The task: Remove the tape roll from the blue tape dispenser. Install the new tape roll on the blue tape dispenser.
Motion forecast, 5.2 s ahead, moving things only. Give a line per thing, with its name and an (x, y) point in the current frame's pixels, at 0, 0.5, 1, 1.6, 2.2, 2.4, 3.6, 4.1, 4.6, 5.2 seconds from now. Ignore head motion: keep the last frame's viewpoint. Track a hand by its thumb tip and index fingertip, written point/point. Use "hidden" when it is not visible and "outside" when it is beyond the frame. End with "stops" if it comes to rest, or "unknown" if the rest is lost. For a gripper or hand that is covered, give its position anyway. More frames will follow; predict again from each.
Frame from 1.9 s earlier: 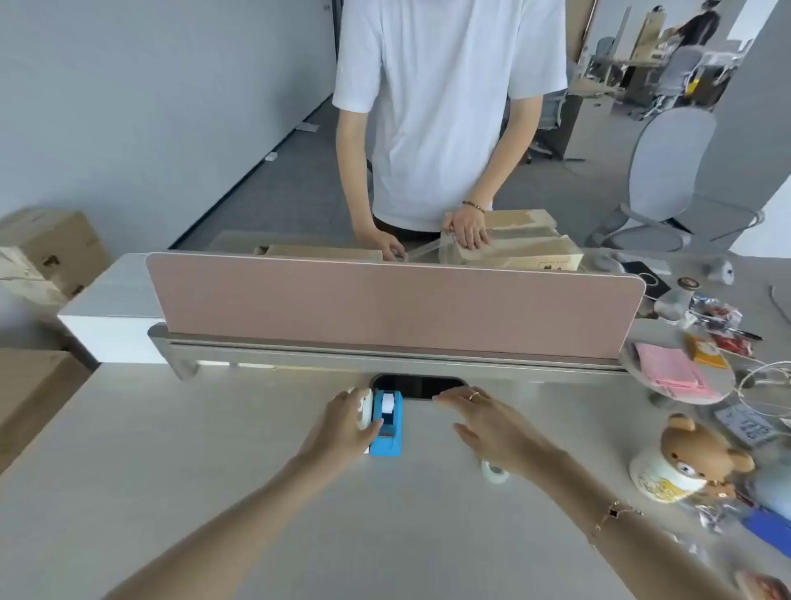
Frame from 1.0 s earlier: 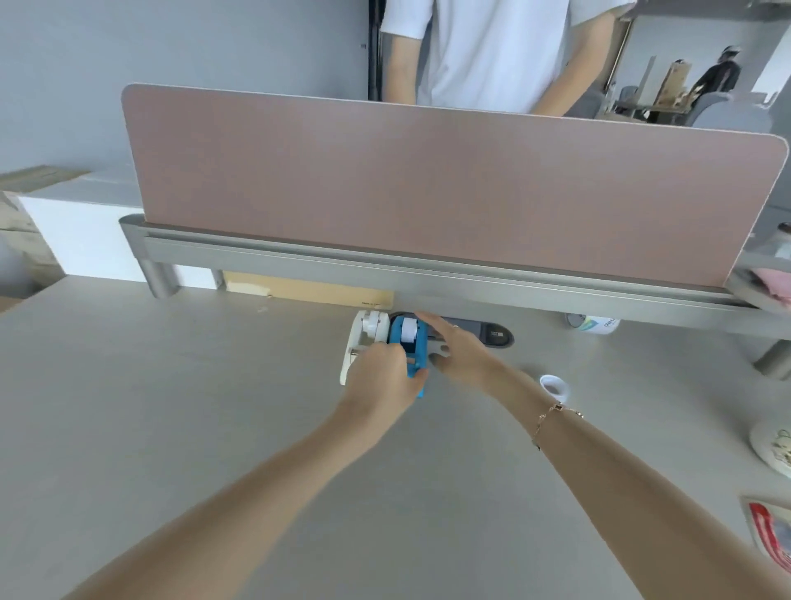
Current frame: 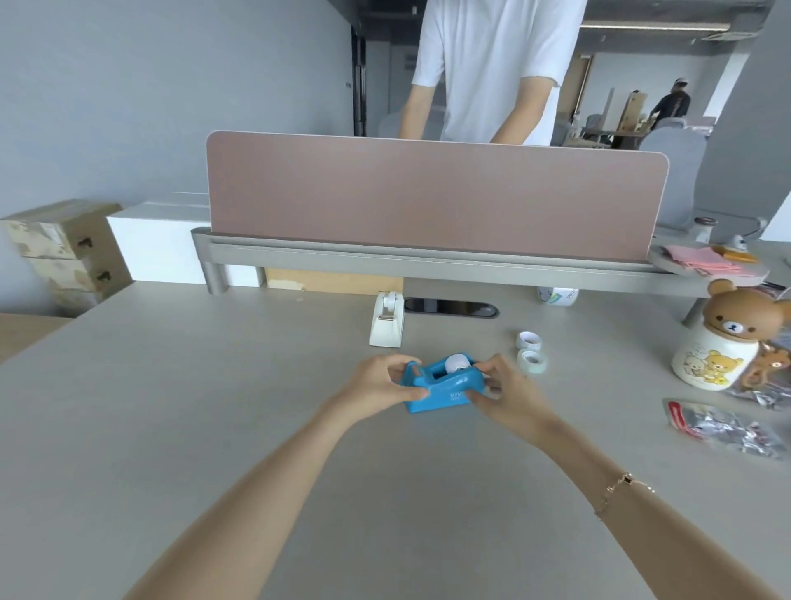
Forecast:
blue tape dispenser: (444, 385) (438, 429) (439, 444) stops
small white tape roll: (457, 362) (456, 403) (458, 420) (456, 419) (462, 409) (464, 410) (444, 427) (463, 444) (458, 447) (501, 404)
small white plastic spindle: hidden hidden hidden hidden (463, 414) (462, 414) (444, 437) (446, 428) (439, 427) (419, 411)
left hand: (426, 395)/(425, 371) (409, 425)/(410, 390) (408, 438)/(412, 403) (413, 441)/(411, 404) (411, 440)/(411, 406) (414, 426)/(410, 384) (434, 437)/(442, 415) (428, 431)/(443, 416) (437, 439)/(443, 415) (417, 424)/(421, 400)
right hand: (468, 390)/(476, 373) (478, 444)/(473, 424) (472, 444)/(480, 442) (461, 416)/(459, 416) (472, 409)/(469, 405) (474, 408)/(468, 406) (450, 437)/(448, 426) (458, 439)/(453, 436) (465, 446)/(449, 431) (513, 401)/(496, 384)

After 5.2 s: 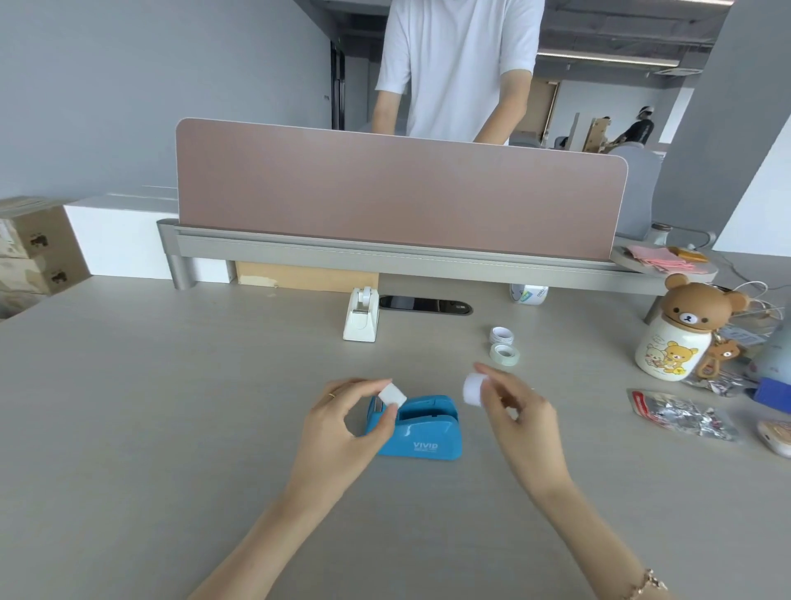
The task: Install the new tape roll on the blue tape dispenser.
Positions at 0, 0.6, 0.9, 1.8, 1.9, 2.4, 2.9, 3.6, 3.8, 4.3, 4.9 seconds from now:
small white tape roll: (475, 388) (545, 377) (541, 364) (539, 361) stops
clear tape roll with printed core: (501, 336) (501, 336) (501, 336) (493, 330) (491, 330) (461, 335) (465, 371) (456, 381) stops
small white plastic spindle: (392, 396) (343, 354) (354, 361) (359, 362) (358, 364) (356, 363) (379, 359) (420, 381) (421, 378) (430, 388) (441, 399)
left hand: (390, 409)/(394, 385) (344, 353)/(344, 346) (360, 364)/(359, 358) (363, 362)/(364, 359) (363, 364)/(365, 360) (361, 368)/(354, 350) (387, 369)/(383, 348) (416, 385)/(424, 361) (421, 386)/(426, 366) (419, 387)/(437, 375) (430, 402)/(438, 382)
right hand: (486, 386)/(469, 370) (556, 372)/(551, 374) (556, 366)/(556, 371) (490, 337)/(494, 328) (490, 337)/(490, 335) (463, 351)/(467, 349) (453, 395)/(467, 344) (440, 409)/(445, 375) (439, 411)/(442, 377) (435, 409)/(442, 376) (448, 403)/(452, 368)

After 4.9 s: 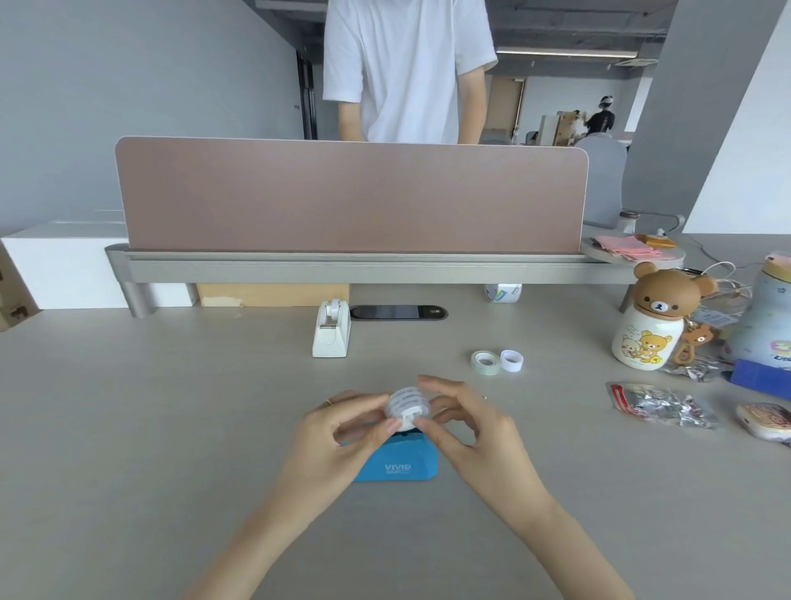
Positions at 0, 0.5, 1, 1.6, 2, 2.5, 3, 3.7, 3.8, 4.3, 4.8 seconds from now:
left hand: (396, 423)/(404, 400) (386, 398)/(404, 385) (392, 398)/(416, 392) (389, 400)/(409, 402) (388, 401)/(400, 405) (358, 388)/(365, 404) (329, 382)/(339, 399) (323, 387)/(334, 405) (319, 388)/(330, 406) (317, 398)/(322, 404) (316, 421)/(320, 425)
right hand: (415, 422)/(416, 384) (422, 416)/(423, 396) (421, 418)/(421, 396) (414, 425)/(413, 401) (413, 426)/(413, 403) (416, 420)/(419, 402) (411, 429)/(412, 408) (416, 427)/(412, 412) (413, 427)/(409, 410) (416, 421)/(407, 400) (415, 425)/(406, 410)

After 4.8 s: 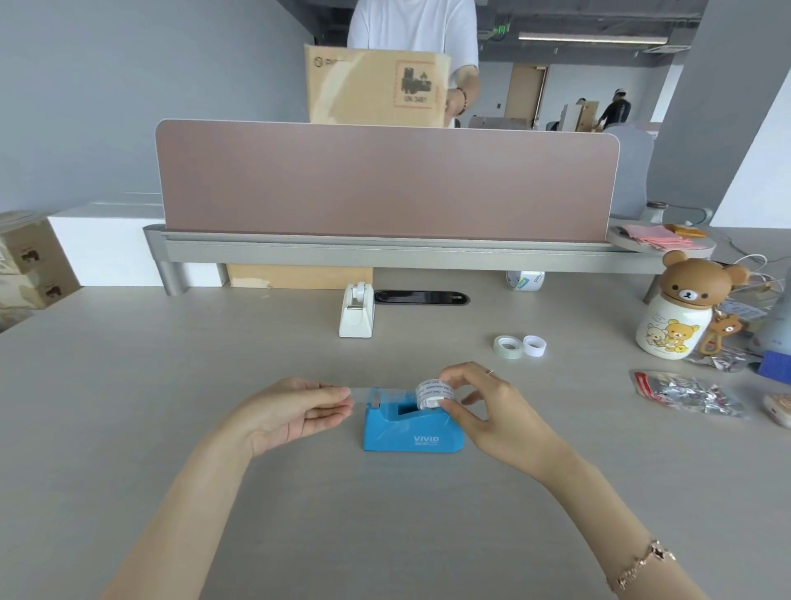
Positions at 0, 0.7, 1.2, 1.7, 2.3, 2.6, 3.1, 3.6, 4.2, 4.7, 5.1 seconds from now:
blue tape dispenser: (413, 428) (413, 428) (413, 428) (412, 427) (416, 427) (417, 426) (411, 419) (411, 409) (404, 366) (402, 322) (396, 311)
clear tape roll with printed core: (434, 395) (431, 399) (429, 399) (428, 399) (430, 395) (430, 392) (421, 384) (414, 375) (406, 342) (404, 303) (398, 292)
left hand: (349, 393)/(352, 397) (348, 396)/(350, 400) (347, 401)/(349, 406) (366, 415)/(363, 420) (380, 408)/(369, 425) (385, 423)/(369, 425) (396, 453)/(391, 396) (410, 442)/(411, 404) (405, 406)/(399, 375) (402, 343)/(395, 339) (387, 331)/(387, 328)
right hand: (443, 400)/(435, 385) (445, 398)/(434, 391) (433, 419)/(432, 387) (432, 419)/(431, 387) (443, 415)/(452, 378) (446, 411)/(458, 396) (445, 419)/(433, 391) (433, 412)/(425, 393) (409, 383)/(413, 350) (408, 335)/(418, 310) (402, 325)/(414, 303)

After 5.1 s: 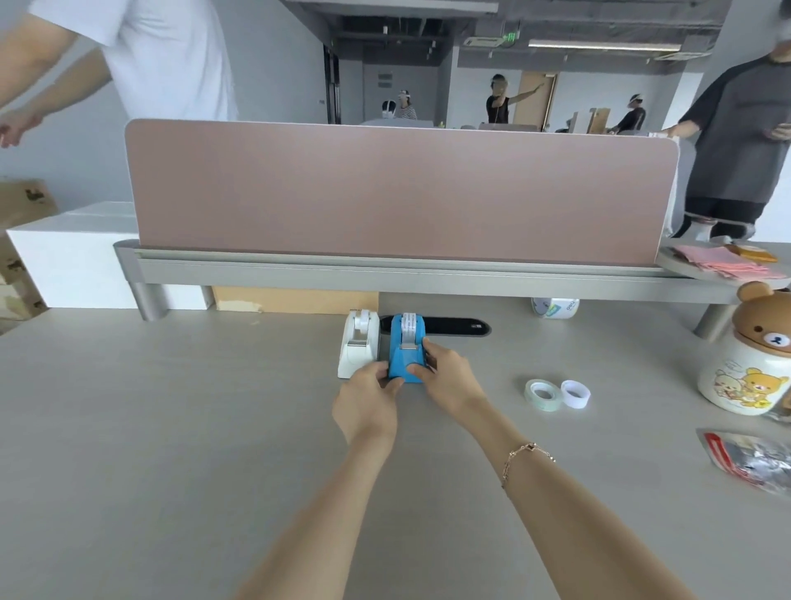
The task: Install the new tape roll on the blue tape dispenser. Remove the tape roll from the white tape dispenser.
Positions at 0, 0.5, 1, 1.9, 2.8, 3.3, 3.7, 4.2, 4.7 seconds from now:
white tape dispenser: (358, 345) (360, 341) (360, 340) (360, 469) (424, 500) (428, 515) (429, 514) stops
thin translucent tape roll: (362, 322) (363, 321) (363, 320) (379, 439) (447, 471) (453, 487) (450, 485) (454, 487) (472, 460)
small white plastic spindle: hidden hidden hidden hidden hidden hidden hidden (456, 495) (472, 466)
left hand: (396, 373)/(395, 368) (371, 368)/(381, 350) (381, 364)/(361, 367) (317, 527)/(325, 487) (385, 523)/(388, 468) (393, 541)/(396, 480) (392, 532)/(394, 462) (390, 533)/(394, 468) (427, 463)/(432, 420)
right hand: (414, 365)/(427, 336) (415, 371)/(418, 353) (417, 377)/(423, 348) (393, 487)/(403, 411) (463, 528)/(472, 477) (468, 546)/(479, 492) (465, 502)/(463, 465) (469, 477)/(461, 477) (494, 465)/(487, 460)

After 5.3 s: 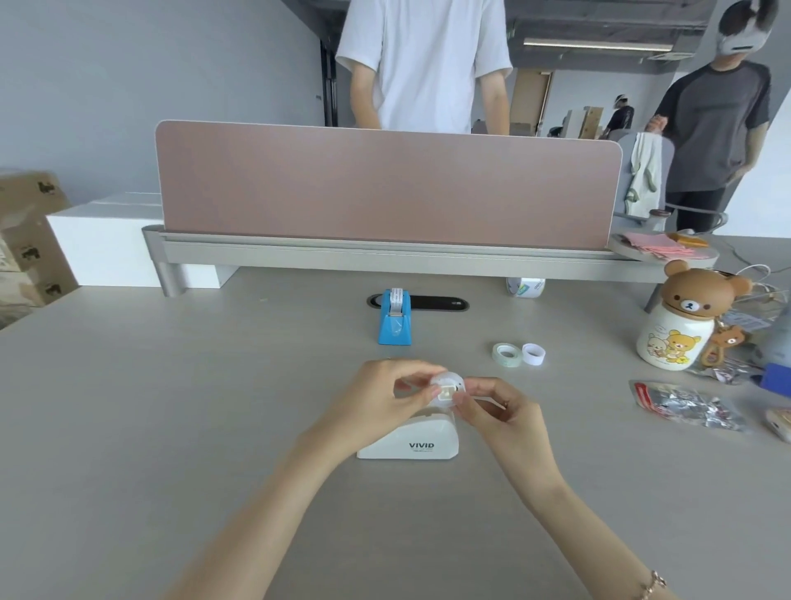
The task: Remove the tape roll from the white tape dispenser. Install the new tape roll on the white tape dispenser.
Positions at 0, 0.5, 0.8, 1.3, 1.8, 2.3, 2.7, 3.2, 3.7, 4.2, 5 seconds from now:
pale green tape roll: (507, 355) (507, 355) (507, 355) (507, 355) (507, 355) (507, 355) (507, 355) (507, 352) (476, 334) (417, 326) (422, 339)
thin translucent tape roll: (446, 390) (466, 390) (470, 394) (468, 387) (511, 331) (515, 324) (522, 333) stops
small white plastic spindle: (446, 393) (455, 389) (454, 394) (448, 359) (345, 313) (354, 329) (365, 336) (354, 331) (374, 332) (403, 336) (409, 344)
left hand: (438, 388)/(453, 376) (446, 381)/(458, 369) (433, 380)/(457, 373) (445, 358)/(445, 351) (345, 310)/(343, 302) (356, 323)/(356, 317) (368, 330)/(369, 325) (361, 327)/(352, 322) (362, 325)/(372, 330) (399, 335)/(406, 325) (408, 346)/(411, 335)
right hand: (455, 392)/(454, 387) (465, 384)/(463, 389) (464, 387)/(464, 390) (466, 381)/(460, 379) (533, 336)/(533, 340) (533, 329)/(536, 339) (530, 330)/(540, 327) (494, 360)/(493, 344) (466, 344)/(477, 311) (412, 349)/(416, 308) (418, 370)/(421, 322)

